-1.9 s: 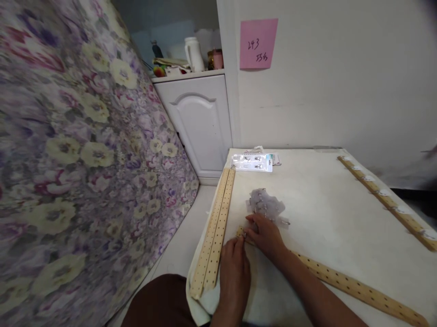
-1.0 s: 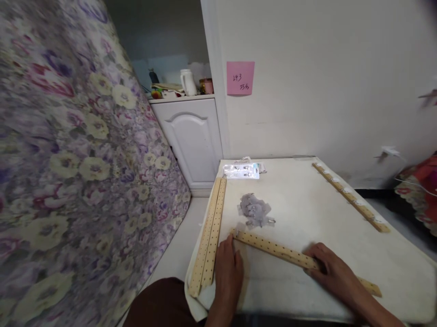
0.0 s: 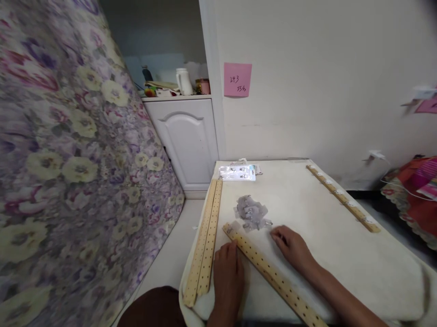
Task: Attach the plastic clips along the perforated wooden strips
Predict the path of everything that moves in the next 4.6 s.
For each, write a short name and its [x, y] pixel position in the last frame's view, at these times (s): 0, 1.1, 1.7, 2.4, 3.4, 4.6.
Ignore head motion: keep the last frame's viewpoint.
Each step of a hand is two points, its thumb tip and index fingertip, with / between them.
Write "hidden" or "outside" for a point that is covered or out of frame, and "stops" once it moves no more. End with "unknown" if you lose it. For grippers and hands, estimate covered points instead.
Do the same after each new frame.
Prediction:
perforated wooden strip: [269, 272] [265, 268] [261, 265] [261, 265] [260, 267] [260, 269]
right hand: [276, 237]/[273, 240] [250, 231]/[250, 228] [251, 237]/[246, 231] [252, 236]/[246, 231] [252, 236]/[246, 231] [248, 237]/[245, 231]

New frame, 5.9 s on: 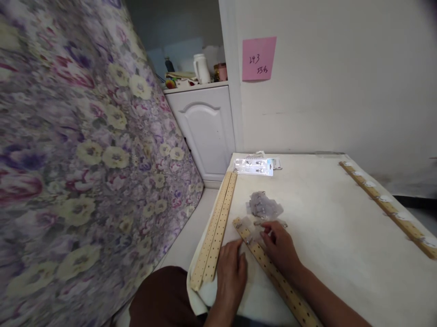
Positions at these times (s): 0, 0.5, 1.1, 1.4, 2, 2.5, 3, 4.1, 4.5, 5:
perforated wooden strip: [271, 269] [271, 269] [271, 269] [271, 269] [271, 269] [271, 269] [283, 280] [279, 280] stops
clear plastic clip: [281, 223] [286, 224] [296, 236] [299, 258] outside [289, 306] [270, 262] [269, 254] stops
left hand: [242, 255]/[244, 242] [243, 255]/[246, 245] [245, 261]/[246, 251] [281, 275]/[280, 258] [300, 305]/[299, 317] [275, 290]/[276, 306] [256, 280]/[262, 265] [254, 280]/[263, 260] stops
right hand: [266, 231]/[264, 225] [286, 225]/[286, 222] [297, 241]/[299, 242] [301, 267]/[303, 266] [308, 292]/[301, 283] [285, 279]/[286, 275] [273, 250]/[274, 250] stops

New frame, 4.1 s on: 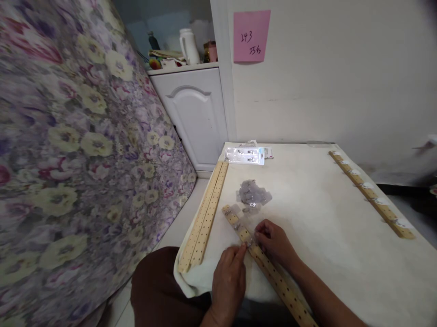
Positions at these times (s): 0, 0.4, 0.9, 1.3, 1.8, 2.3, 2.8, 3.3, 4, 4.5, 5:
perforated wooden strip: [264, 262] [265, 262] [265, 263] [265, 263] [266, 263] [266, 263] [268, 265] [271, 269] [260, 264] [257, 260] [252, 252]
clear plastic clip: [251, 239] [252, 239] [252, 240] [252, 240] [252, 240] [252, 240] [251, 241] [245, 233] stops
left hand: [239, 263]/[248, 245] [239, 264]/[247, 245] [239, 264]/[248, 245] [239, 263]/[248, 245] [240, 263]/[249, 246] [239, 262]/[249, 246] [239, 264]/[249, 247] [238, 264]/[246, 249] stops
right hand: [259, 235]/[258, 235] [258, 235]/[258, 234] [258, 235]/[258, 235] [259, 235]/[258, 235] [259, 234]/[258, 234] [254, 237]/[254, 229] [253, 237]/[254, 228] [280, 277]/[281, 268] [272, 282]/[270, 274] [264, 272]/[265, 264] [258, 200]/[259, 199]

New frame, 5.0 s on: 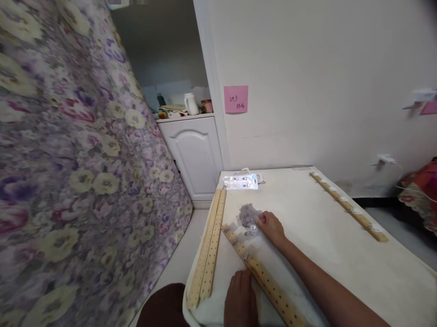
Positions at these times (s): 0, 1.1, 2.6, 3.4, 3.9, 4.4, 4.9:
perforated wooden strip: [261, 274] [270, 288] [272, 290] [273, 292] [272, 291] stops
clear plastic clip: [256, 217] [265, 267] [264, 269] stops
left hand: [247, 289]/[253, 274] [251, 301]/[258, 279] [252, 298]/[259, 277] stops
right hand: [259, 222]/[260, 221] [273, 268]/[269, 262] stops

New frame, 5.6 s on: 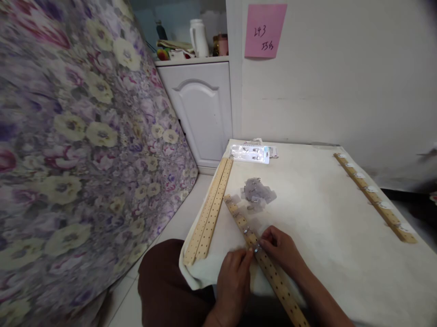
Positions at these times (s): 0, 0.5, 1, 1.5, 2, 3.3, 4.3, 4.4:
perforated wooden strip: [262, 257] [262, 255] [260, 248] [260, 248] [260, 248] [260, 248] [265, 258] [266, 258]
clear plastic clip: hidden hidden hidden [258, 201] [269, 213] [276, 265] stops
left hand: [243, 266]/[254, 251] [242, 267]/[253, 251] [239, 268]/[250, 253] [237, 267]/[249, 252] [242, 267]/[250, 253] [263, 287]/[265, 275] [254, 287]/[269, 272] [255, 286]/[269, 272]
right hand: [263, 242]/[265, 243] [263, 241]/[265, 242] [267, 214]/[266, 212] [263, 205]/[264, 202] [278, 216]/[279, 219] [284, 264]/[283, 258] [281, 262]/[280, 259] [281, 262]/[280, 259]

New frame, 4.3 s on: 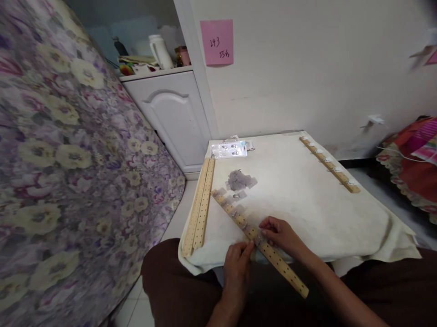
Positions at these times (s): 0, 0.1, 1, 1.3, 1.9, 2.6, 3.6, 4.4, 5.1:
right hand: [263, 232]/[262, 230] [263, 232]/[262, 230] [264, 233]/[262, 230] [264, 233]/[263, 230] [264, 233]/[263, 230] [264, 234]/[263, 230] [260, 235]/[261, 230] [269, 222]/[269, 222] [242, 198]/[238, 192]

